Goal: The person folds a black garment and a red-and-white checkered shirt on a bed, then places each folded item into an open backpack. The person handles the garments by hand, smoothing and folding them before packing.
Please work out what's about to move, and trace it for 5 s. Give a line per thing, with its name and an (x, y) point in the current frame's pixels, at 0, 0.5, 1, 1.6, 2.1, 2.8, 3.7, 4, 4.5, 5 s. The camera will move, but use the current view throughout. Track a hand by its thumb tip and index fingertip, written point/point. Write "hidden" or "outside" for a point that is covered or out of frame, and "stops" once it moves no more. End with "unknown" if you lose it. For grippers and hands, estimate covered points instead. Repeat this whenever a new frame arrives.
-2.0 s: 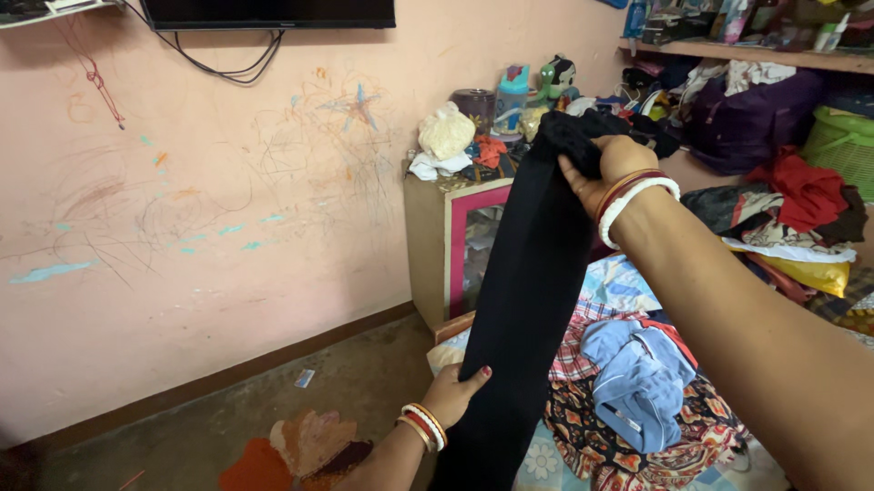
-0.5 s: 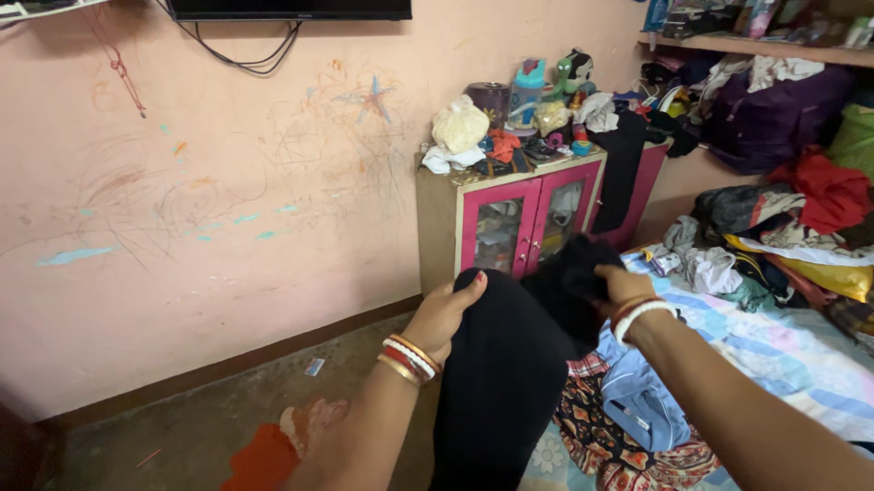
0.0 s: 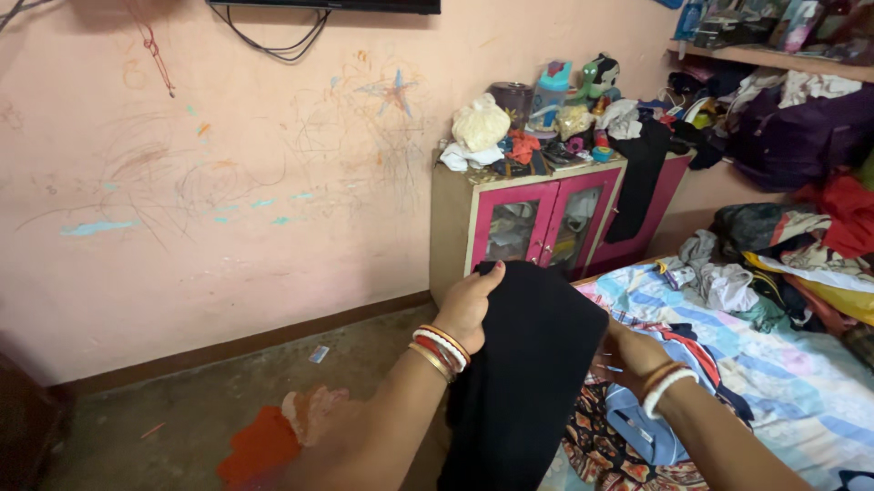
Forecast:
black garment: (522, 361) (514, 364) (534, 384) (558, 380) (522, 335) (571, 307) (551, 307) (538, 306) (489, 303) (514, 368)
left hand: (501, 264)/(510, 275) (500, 276)/(510, 283) (517, 277)/(525, 279) (539, 286)/(550, 288) (536, 208)/(528, 212) (566, 154)/(537, 174) (544, 150)/(509, 168) (533, 148)/(496, 167) (489, 170)/(493, 167) (540, 260)/(551, 271)
right hand: (599, 312)/(591, 337) (597, 299)/(558, 301) (579, 302)/(563, 295) (600, 279)/(586, 279) (603, 375)/(600, 372) (573, 388)/(575, 378) (595, 381)/(597, 379) (600, 379)/(602, 382) (565, 415)/(574, 385) (543, 293)/(568, 246)

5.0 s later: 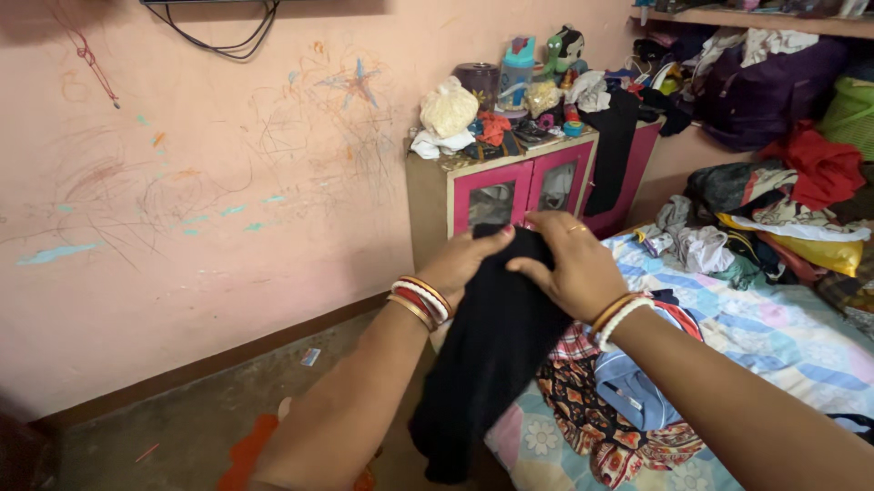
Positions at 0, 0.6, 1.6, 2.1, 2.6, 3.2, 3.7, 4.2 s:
black garment: (489, 341) (546, 355) (509, 353) (553, 342) (559, 358) (572, 322) (604, 286) (531, 368)
left hand: (506, 232)/(519, 243) (538, 243)/(540, 248) (529, 231)/(543, 245) (522, 255)/(489, 231) (549, 349)/(541, 298) (527, 339)/(529, 326) (521, 306)/(521, 289) (529, 289)/(538, 292)
right hand: (510, 265)/(530, 216) (538, 269)/(565, 238) (531, 257)/(555, 235) (526, 265)/(540, 231) (550, 259)/(567, 221) (603, 228)/(633, 191) (682, 158)/(656, 152) (635, 297)/(593, 316)

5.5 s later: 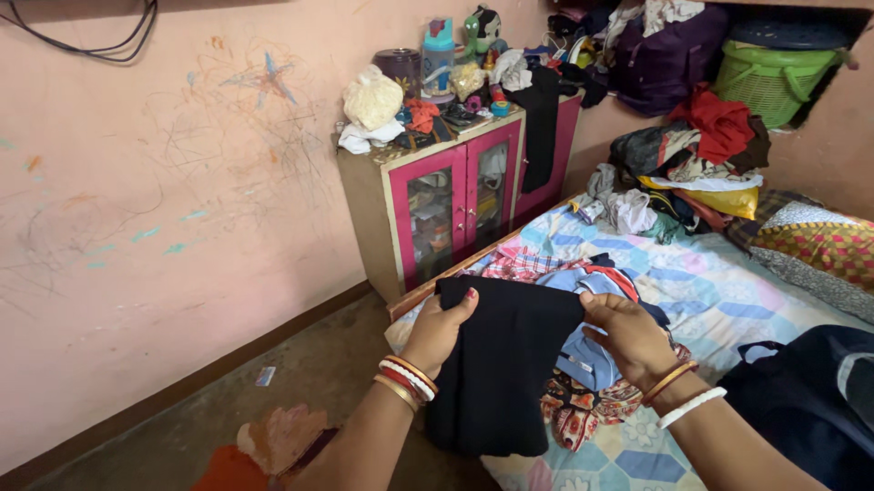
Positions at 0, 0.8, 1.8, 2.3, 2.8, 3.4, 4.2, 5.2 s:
black garment: (501, 361) (495, 366) (536, 404) (589, 380) (600, 402) (560, 394) (566, 409) (590, 418)
left hand: (475, 294)/(481, 301) (465, 293)/(472, 295) (528, 350)/(491, 290) (537, 407)/(544, 364) (550, 380)/(561, 372) (516, 338)/(539, 355) (563, 371)/(567, 378) (544, 379)/(545, 364)
right hand: (586, 298)/(583, 310) (557, 355)/(569, 363) (529, 361)/(544, 316) (588, 327)/(596, 287) (606, 325)/(622, 289) (545, 401)/(557, 359) (586, 389)/(579, 378) (644, 390)/(627, 390)

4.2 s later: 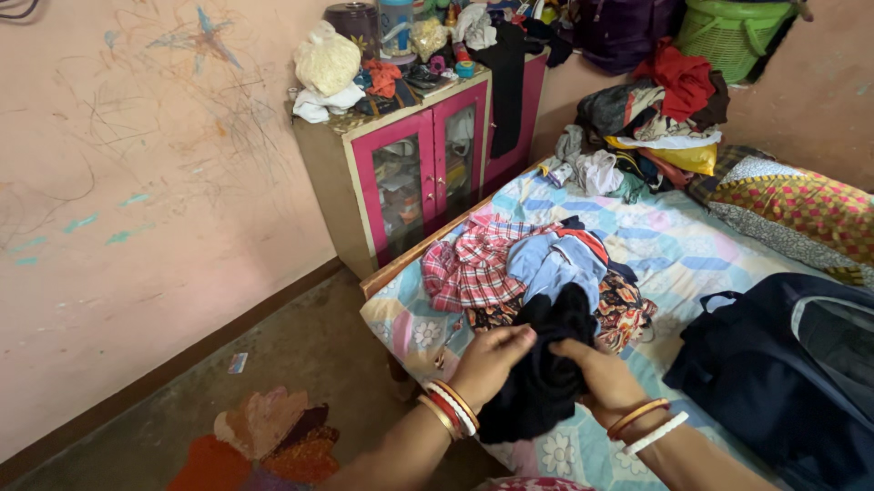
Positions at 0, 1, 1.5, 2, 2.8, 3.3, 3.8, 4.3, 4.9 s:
black garment: (537, 368) (560, 374) (652, 387) (873, 445) outside outside outside outside outside
left hand: (532, 331)/(537, 338) (516, 341)/(516, 326) (641, 365)/(639, 343) (786, 389)/(795, 387) outside outside outside outside (817, 485)/(822, 442)
right hand: (555, 347)/(548, 337) (611, 344)/(595, 344) (674, 339)/(641, 350) outside outside outside outside outside outside

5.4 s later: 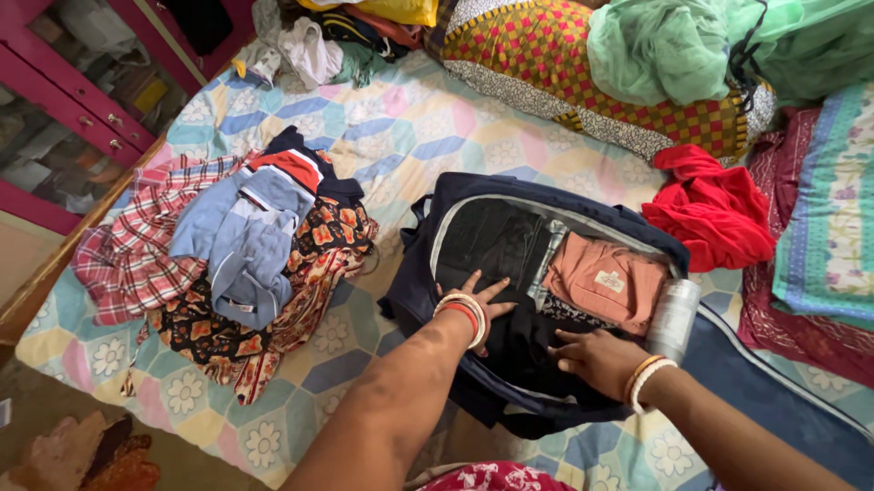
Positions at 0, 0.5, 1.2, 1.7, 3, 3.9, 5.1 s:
black garment: (539, 355) (541, 348) (540, 350) (548, 351) (562, 363) (553, 329) hidden
left hand: (484, 360)/(516, 307) (483, 354)/(518, 304) (483, 353)/(519, 301) (485, 353)/(521, 300) (532, 389)/(563, 327) (522, 361)/(517, 294) (177, 390)/(153, 380)
right hand: (566, 372)/(552, 353) (569, 408)/(527, 351) (569, 406)/(514, 363) (564, 411)/(521, 359) (574, 405)/(593, 330) (562, 355)/(568, 327) (457, 297)/(450, 275)

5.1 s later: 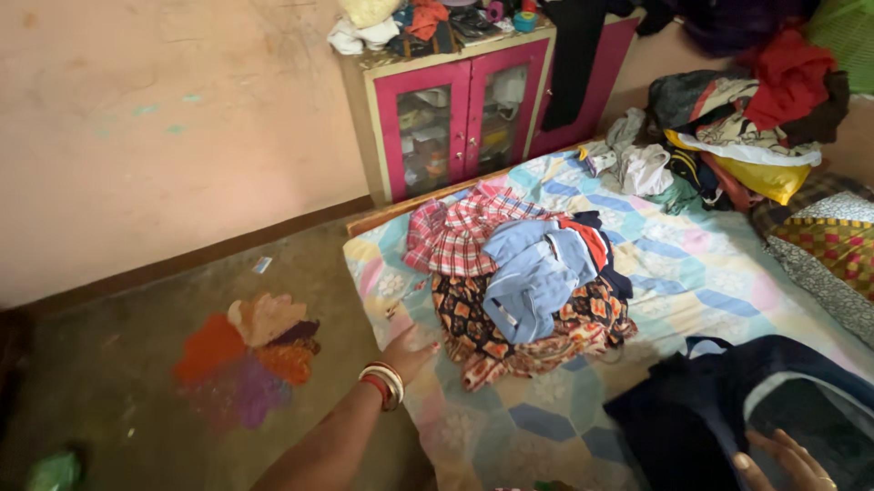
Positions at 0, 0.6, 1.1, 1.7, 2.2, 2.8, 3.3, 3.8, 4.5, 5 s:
red-and-white checkered shirt: (457, 232) (457, 232) (464, 225) (468, 209) (463, 221) (403, 165) (430, 293) (475, 401) (518, 440) (562, 366)
left hand: (436, 346)/(414, 324) (435, 263)/(430, 271) (445, 266)/(434, 276) (449, 229)/(442, 244) (465, 278)/(464, 283) (392, 117)/(415, 117) (506, 224)/(493, 230) (652, 321)/(633, 317) (622, 336)/(626, 329) (466, 197)/(479, 200)
right hand: (731, 461)/(735, 436) (694, 390)/(719, 387) (693, 416)/(723, 416) (668, 404)/(698, 400) (649, 408)/(676, 395) (629, 395)/(651, 380) (611, 394)/(621, 359) (636, 407)/(653, 382) (718, 379)/(717, 374) outside

